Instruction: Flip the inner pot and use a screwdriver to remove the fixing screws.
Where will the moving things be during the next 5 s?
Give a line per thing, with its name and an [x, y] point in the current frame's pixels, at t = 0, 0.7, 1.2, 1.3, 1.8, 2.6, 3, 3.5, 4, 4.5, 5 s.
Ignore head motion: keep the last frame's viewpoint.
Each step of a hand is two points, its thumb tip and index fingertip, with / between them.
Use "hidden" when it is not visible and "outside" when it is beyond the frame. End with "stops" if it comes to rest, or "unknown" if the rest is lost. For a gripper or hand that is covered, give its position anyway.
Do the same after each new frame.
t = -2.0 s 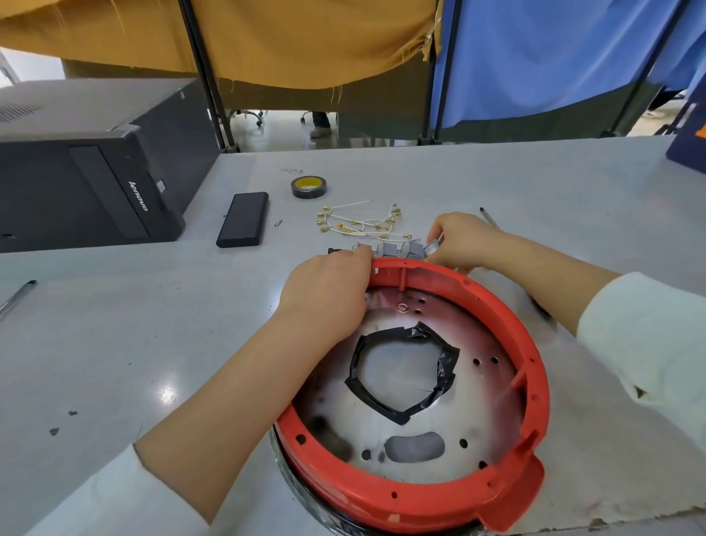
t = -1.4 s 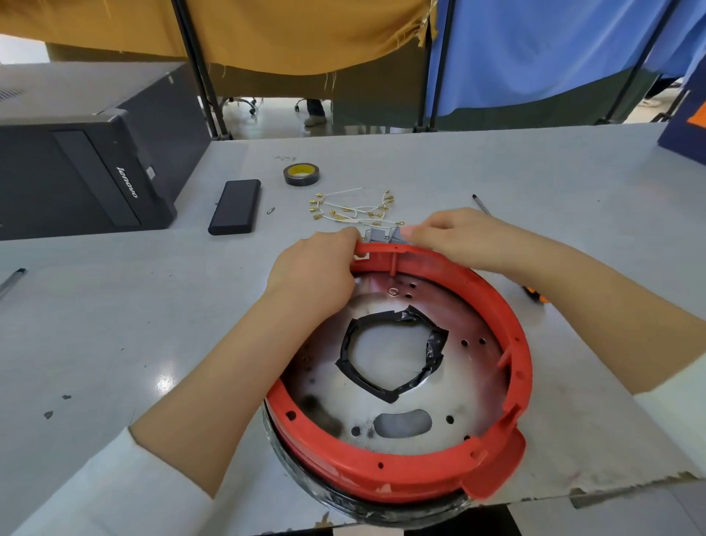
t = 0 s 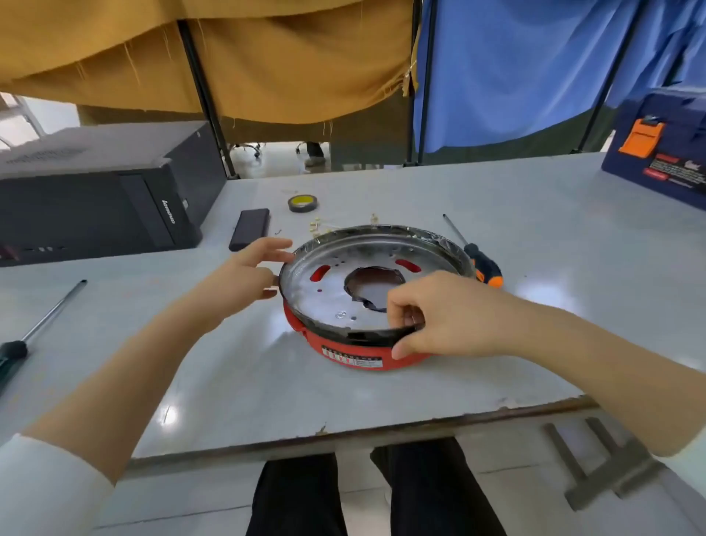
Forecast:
round metal pot base with red plastic ring: [377, 294] [378, 300] [383, 316] [383, 316] [384, 312] stops
navy and orange screwdriver: [477, 259] [477, 259] [470, 242] [468, 242] [415, 170] [357, 130] [367, 137] [378, 128] [365, 123] stops
left hand: [272, 280]/[297, 244] [325, 255]/[314, 236] [320, 265]/[324, 230] [321, 264]/[325, 230] [330, 264]/[330, 234] [323, 252]/[344, 240] [321, 254]/[341, 237] [319, 255]/[339, 238] stops
right hand: [387, 352]/[400, 334] [450, 228]/[443, 229] [471, 261]/[477, 242] [469, 258]/[482, 242] [422, 193]/[425, 169] [358, 83]/[353, 108] [381, 101]/[381, 117] [410, 100]/[404, 106] [386, 105]/[389, 105] stops

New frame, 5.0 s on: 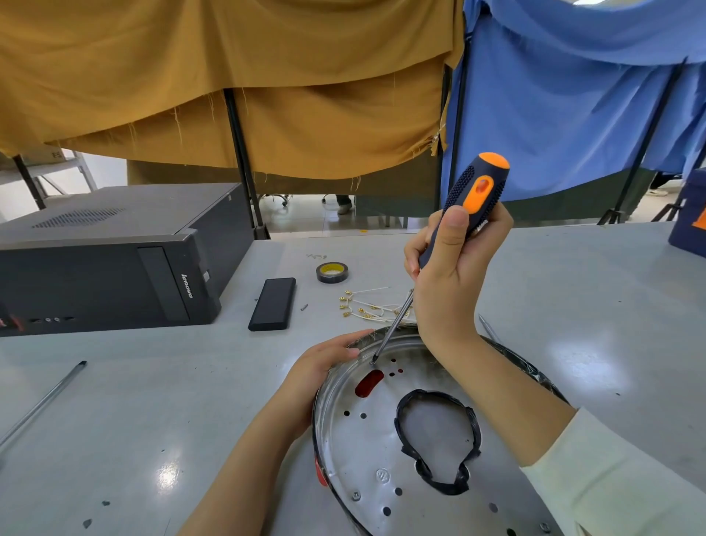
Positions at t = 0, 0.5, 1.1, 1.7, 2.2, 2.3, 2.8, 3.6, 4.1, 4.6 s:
navy and orange screwdriver: [440, 238] [401, 228] [372, 226] [376, 226] [400, 227] [396, 227] [387, 233] [390, 228] [380, 231] [393, 228]
left hand: [352, 357]/[375, 337] [353, 356]/[378, 337] [354, 359]/[377, 338] [360, 356]/[375, 346] [352, 341]/[372, 337] stops
right hand: [454, 205]/[458, 201] [397, 202]/[406, 195] [330, 192]/[352, 207] [355, 199]/[367, 191] [364, 205]/[382, 196] [364, 212]/[390, 202] [346, 213]/[370, 214] [379, 204]/[380, 205] [362, 204]/[372, 207] [375, 200]/[383, 201]

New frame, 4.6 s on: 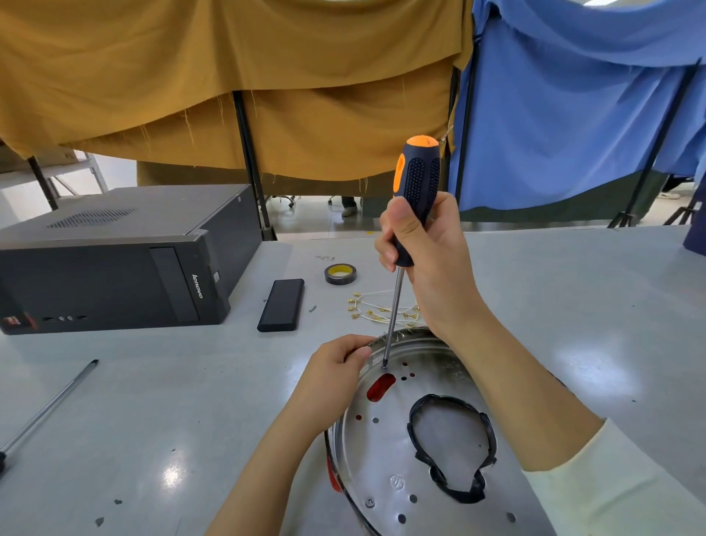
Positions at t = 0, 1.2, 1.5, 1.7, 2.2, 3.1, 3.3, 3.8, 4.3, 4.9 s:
right hand: [390, 201]/[398, 203] [422, 193]/[388, 196] [403, 203]/[404, 208] [413, 199]/[379, 201] [411, 198]/[374, 204] [408, 206]/[378, 204] [410, 201]/[393, 204] [408, 205]/[390, 206] [401, 208]/[372, 217] [396, 204]/[370, 211]

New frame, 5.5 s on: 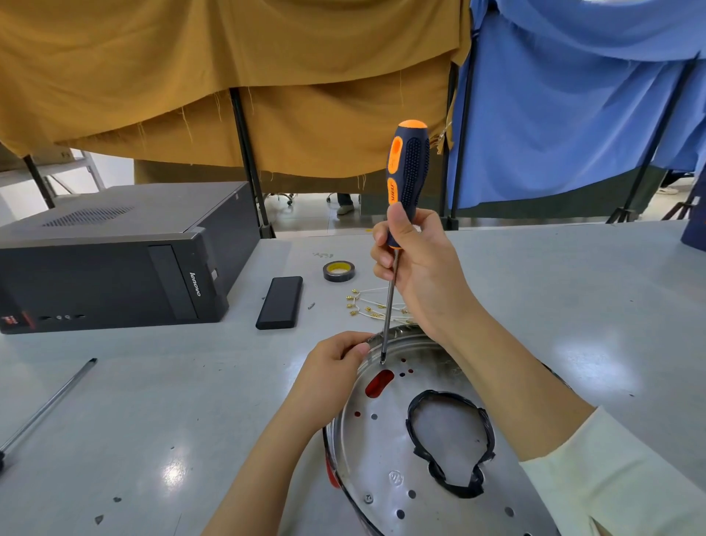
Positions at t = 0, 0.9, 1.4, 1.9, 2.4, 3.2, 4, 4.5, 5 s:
round metal pot base with red plastic ring: [450, 440] [450, 440] [451, 440] [451, 440] [450, 439] [454, 448] [461, 457] [454, 450] [457, 461]
navy and orange screwdriver: [399, 221] [397, 220] [400, 218] [402, 219] [412, 220] [467, 195] [473, 301] [432, 369] [431, 368]
small metal screw: [383, 362] [383, 363] [383, 362] [384, 362] [384, 361] [383, 353] [314, 312] stops
left hand: [361, 339]/[381, 335] [361, 341]/[381, 335] [361, 339]/[383, 336] [361, 341]/[382, 335] [361, 341]/[377, 325] [401, 356]/[399, 355] [325, 331]/[320, 326] [318, 315]/[321, 313] [319, 302]/[319, 289]
right hand: [394, 207]/[388, 213] [382, 210]/[379, 220] [402, 202]/[379, 216] [396, 202]/[390, 213] [399, 201]/[393, 210] [458, 170]/[443, 177] [440, 313]/[436, 302] [443, 378]/[411, 366] [434, 374]/[407, 360]

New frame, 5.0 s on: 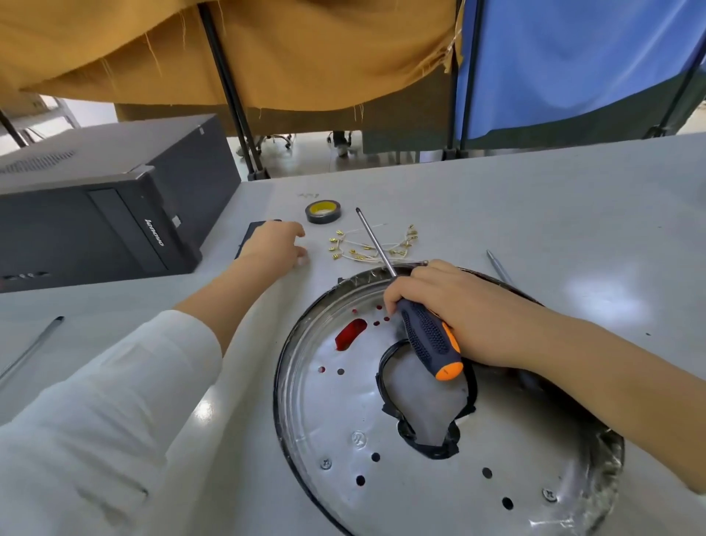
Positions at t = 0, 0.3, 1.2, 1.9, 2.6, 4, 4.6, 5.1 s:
round metal pot base with red plastic ring: [443, 409] [445, 399] [443, 397] [420, 391] [423, 391] [427, 387] [436, 386] [435, 383]
navy and orange screwdriver: [413, 314] [426, 275] [471, 301] [449, 135] [435, 135] [386, 124] [377, 125] [378, 119]
left hand: [298, 247]/[298, 233] [367, 250]/[372, 260] [373, 295]/[366, 265] [361, 310]/[346, 295] stops
right hand: [418, 320]/[385, 307] [417, 304]/[392, 283] [455, 327]/[434, 308] [398, 157]/[424, 193] [386, 146]/[408, 178] [364, 120]/[379, 140] [344, 136]/[364, 146] [327, 115]/[346, 129]

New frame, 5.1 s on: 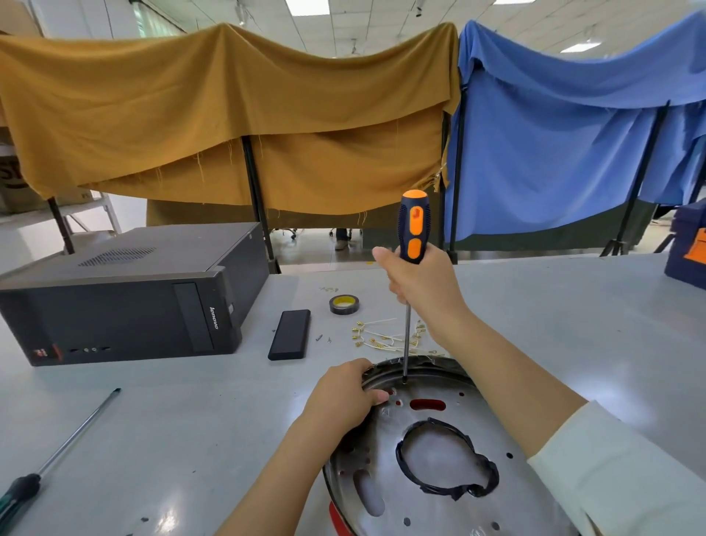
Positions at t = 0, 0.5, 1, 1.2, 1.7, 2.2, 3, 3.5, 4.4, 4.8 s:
navy and orange screwdriver: [411, 259] [417, 260] [411, 262] [410, 263] [409, 263] [417, 262] [408, 267] [412, 263] [414, 262] [432, 263]
right hand: [378, 253]/[392, 264] [381, 249]/[392, 256] [382, 264]/[412, 261] [376, 263]/[404, 271] [374, 251]/[401, 257] [388, 233]/[403, 246] [374, 272]/[405, 274] [380, 236]/[394, 250] [374, 261]/[411, 265] [399, 257]/[417, 267]

